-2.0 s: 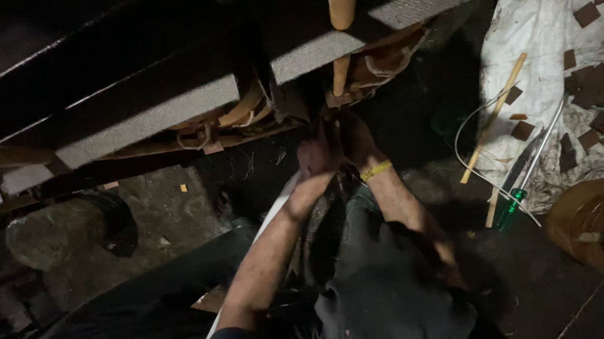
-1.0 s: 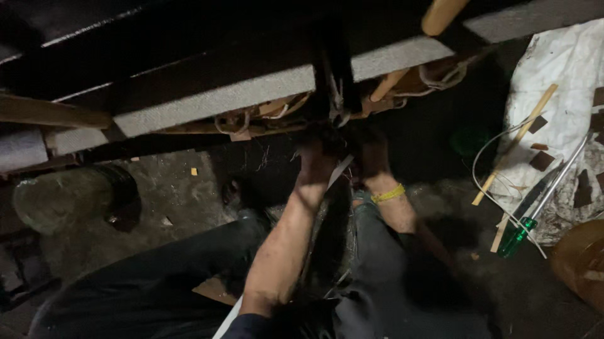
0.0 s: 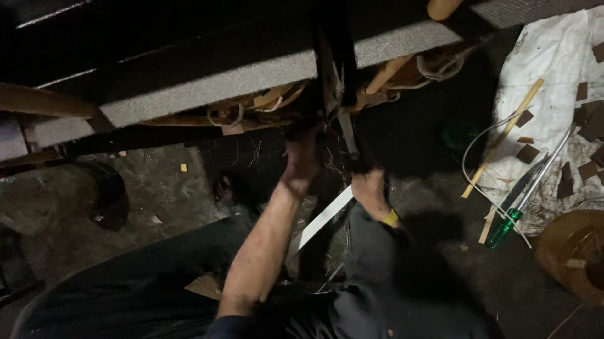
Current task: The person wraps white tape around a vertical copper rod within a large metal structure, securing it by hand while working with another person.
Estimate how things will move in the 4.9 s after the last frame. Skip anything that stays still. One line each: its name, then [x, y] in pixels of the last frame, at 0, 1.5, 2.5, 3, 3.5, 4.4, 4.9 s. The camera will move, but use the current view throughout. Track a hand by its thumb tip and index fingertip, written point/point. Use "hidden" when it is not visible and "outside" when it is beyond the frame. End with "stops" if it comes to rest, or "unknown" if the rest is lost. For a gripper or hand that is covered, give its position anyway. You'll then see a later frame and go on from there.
white cloth tape: [326, 216] [330, 197] [318, 189] [312, 189] [307, 201] [298, 200] [292, 199]
left hand: [316, 129]/[319, 120] [336, 140]/[334, 136] [341, 160]/[339, 126] [326, 132]/[323, 115] [311, 139]/[318, 125] [326, 144]/[326, 127] [321, 138]/[320, 129]
right hand: [353, 159]/[352, 145] [335, 148]/[335, 139] [327, 110]/[339, 115] [346, 134]/[350, 124] [350, 134]/[344, 126] [347, 135]/[349, 121] [351, 132]/[351, 127]

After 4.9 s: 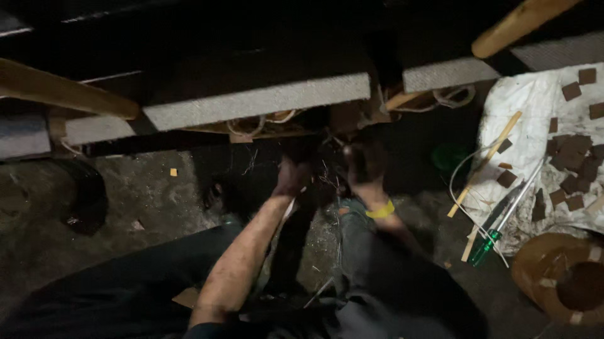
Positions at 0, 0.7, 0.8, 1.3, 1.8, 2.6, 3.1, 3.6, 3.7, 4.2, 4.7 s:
white cloth tape: [288, 211] [291, 209] [295, 208] [299, 210] [316, 213] [321, 211] [300, 227] [303, 220] [307, 212] [283, 197] outside
left hand: [318, 153]/[317, 144] [316, 157]/[323, 151] [317, 153]/[325, 148] [319, 149]/[327, 147] [321, 157]/[328, 149] [313, 167]/[312, 161] [324, 164]/[329, 154] [317, 165]/[320, 153] [325, 161]/[325, 148] [333, 151]/[331, 139] [331, 149]/[326, 140]
right hand: [349, 149]/[350, 145] [339, 168]/[340, 155] [331, 169]/[333, 156] [351, 176]/[350, 162] [335, 156]/[340, 145] [347, 159]/[339, 148] [351, 174]/[347, 162] [353, 189]/[354, 174] [339, 197]/[341, 180] [347, 185]/[356, 177] [360, 197]/[360, 192]

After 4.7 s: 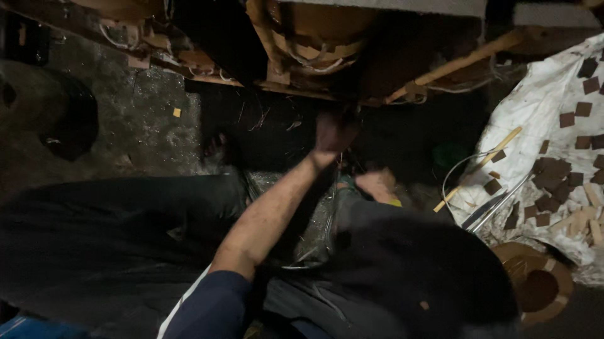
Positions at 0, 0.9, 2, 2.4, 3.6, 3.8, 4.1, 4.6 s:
white cloth tape: [185, 299] hidden [291, 187] [353, 192] [433, 121] [412, 157] [349, 196] [240, 265]
left hand: [359, 118]/[358, 108] [342, 122]/[348, 109] [365, 133]/[365, 126] [382, 139]/[384, 134] [428, 120]/[428, 113] [438, 110]/[440, 93] [439, 109]/[439, 73] [418, 119]/[409, 114]
right hand: [361, 182]/[361, 178] [391, 147]/[384, 130] [361, 177]/[365, 162] [428, 146]/[426, 148] [429, 127]/[449, 107] [448, 114]/[461, 101] [461, 97]/[466, 80] [439, 114]/[447, 90]

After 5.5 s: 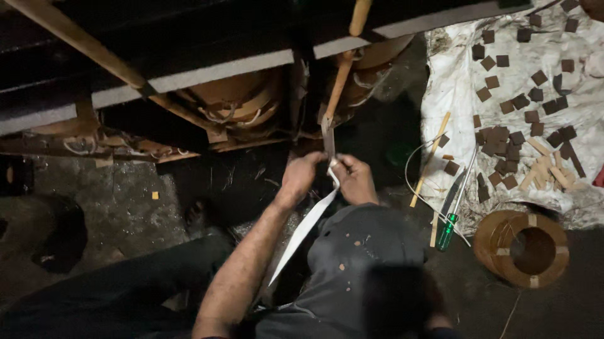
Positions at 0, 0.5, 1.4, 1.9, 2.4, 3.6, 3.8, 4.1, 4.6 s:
white cloth tape: [310, 222] [298, 225] [297, 214] [333, 143] [330, 140] [302, 204] [323, 128] [313, 128] [326, 128]
left hand: [313, 162]/[324, 158] [317, 171]/[322, 164] [312, 151]/[315, 141] [334, 154]/[334, 159] [333, 158]/[330, 160] [320, 146]/[318, 134] [316, 149]/[321, 138] [311, 150]/[313, 137] [308, 156]/[309, 137]
right hand: [334, 163]/[330, 163] [334, 123]/[332, 116] [322, 120]/[330, 101] [327, 121]/[324, 120] [328, 121]/[326, 116] [335, 143]/[333, 137] [338, 137]/[334, 131] [331, 134]/[336, 121] [350, 127]/[348, 118]

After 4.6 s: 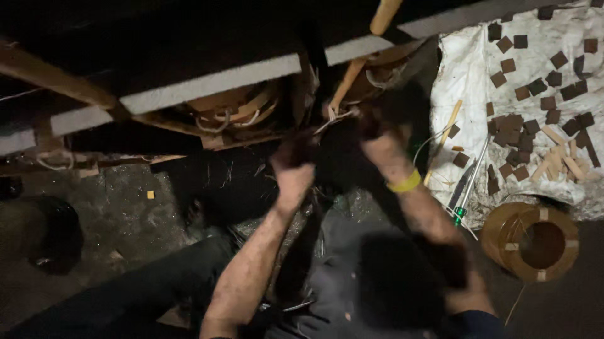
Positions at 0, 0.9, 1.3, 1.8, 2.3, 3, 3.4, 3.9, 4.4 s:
white cloth tape: [330, 121] [316, 183] [314, 182] [316, 228] [311, 213] [321, 238] [314, 237] [323, 219] [324, 214]
left hand: [311, 150]/[312, 131] [297, 144]/[306, 141] [324, 145]/[328, 139] [315, 146]/[318, 141] [311, 152]/[321, 144] [308, 158]/[305, 148] [326, 154]/[327, 150] [320, 164]/[318, 153] [331, 139]/[325, 138]
right hand: [356, 120]/[354, 110] [344, 135]/[344, 122] [330, 160]/[340, 149] [351, 157]/[345, 142] [343, 138]/[341, 121] [389, 215]/[385, 206] [433, 271]/[432, 265] [367, 164]/[357, 166] [319, 212]/[320, 198]

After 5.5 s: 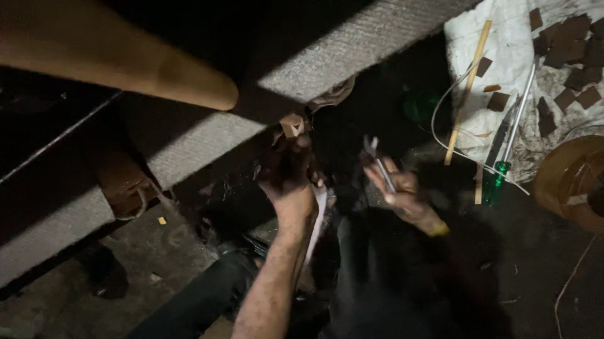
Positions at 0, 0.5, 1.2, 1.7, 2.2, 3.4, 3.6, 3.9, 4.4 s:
white cloth tape: [318, 218] hidden hidden [298, 228] [306, 217] [312, 194] [305, 212] [282, 268] [270, 251]
metal cutting pliers: [379, 165] [375, 163] hidden hidden hidden [308, 123] [307, 119] [353, 172] hidden
left hand: [304, 149]/[302, 144] [303, 155]/[293, 145] [299, 155]/[296, 149] [293, 153]/[299, 158] [285, 146]/[285, 150] [306, 142]/[301, 125] [309, 142]/[304, 140] [307, 170]/[315, 176] [274, 148]/[287, 152]
right hand: [381, 191]/[380, 189] [365, 188]/[372, 187] [442, 190]/[431, 171] [384, 163]/[369, 136] [376, 144]/[358, 124] [292, 125]/[309, 109] [303, 127]/[309, 105] [349, 160]/[358, 135] [411, 163]/[424, 133]

